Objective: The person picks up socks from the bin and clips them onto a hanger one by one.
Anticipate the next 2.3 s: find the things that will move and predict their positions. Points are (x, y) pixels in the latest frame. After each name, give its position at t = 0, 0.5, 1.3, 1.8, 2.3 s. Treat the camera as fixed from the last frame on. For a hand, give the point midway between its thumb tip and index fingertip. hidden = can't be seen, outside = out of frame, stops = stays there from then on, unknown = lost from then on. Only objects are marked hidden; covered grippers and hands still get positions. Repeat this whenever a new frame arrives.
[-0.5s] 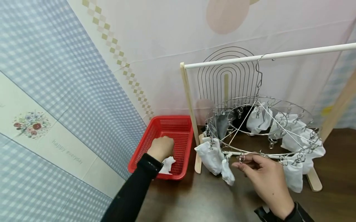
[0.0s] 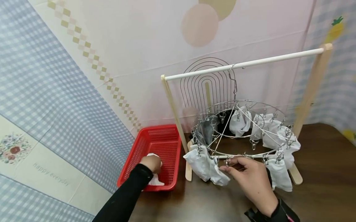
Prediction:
white sock: (160, 169) (166, 170) (221, 183) (220, 180) (220, 177)
right hand: (224, 167) (224, 167) (223, 167) (229, 167) (249, 156)

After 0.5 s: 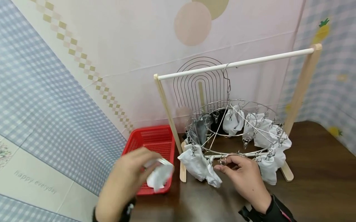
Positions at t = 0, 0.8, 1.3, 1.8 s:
white sock: (161, 173) (217, 184) (216, 180) (216, 177)
left hand: (163, 161) (215, 170) (216, 167) (211, 163)
right hand: (219, 167) (219, 167) (225, 167) (245, 155)

